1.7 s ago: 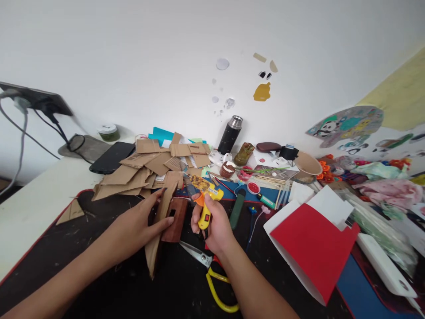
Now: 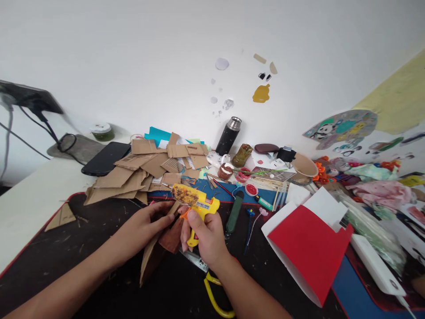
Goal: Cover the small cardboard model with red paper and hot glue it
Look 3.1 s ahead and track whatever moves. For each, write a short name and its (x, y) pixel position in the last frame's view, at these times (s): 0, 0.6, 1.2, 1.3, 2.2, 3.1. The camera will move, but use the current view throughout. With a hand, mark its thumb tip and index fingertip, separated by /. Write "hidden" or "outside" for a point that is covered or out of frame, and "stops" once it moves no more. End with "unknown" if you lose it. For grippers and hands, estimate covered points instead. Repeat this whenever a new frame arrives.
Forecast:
small cardboard model with reddish-brown walls: (163, 237) (158, 236) (150, 201) (151, 204) (157, 210) (158, 211)
yellow hot glue gun: (197, 205) (191, 206) (197, 195) (196, 196) (201, 200) (201, 200)
left hand: (180, 212)/(178, 208) (174, 208)/(174, 204) (144, 181)/(155, 183) (147, 184)/(152, 180) (155, 194)/(150, 182) (157, 199)/(150, 180)
right hand: (189, 209)/(182, 234) (182, 211)/(179, 236) (190, 198)/(178, 204) (188, 197)/(178, 207) (193, 201)/(191, 225) (191, 202)/(192, 227)

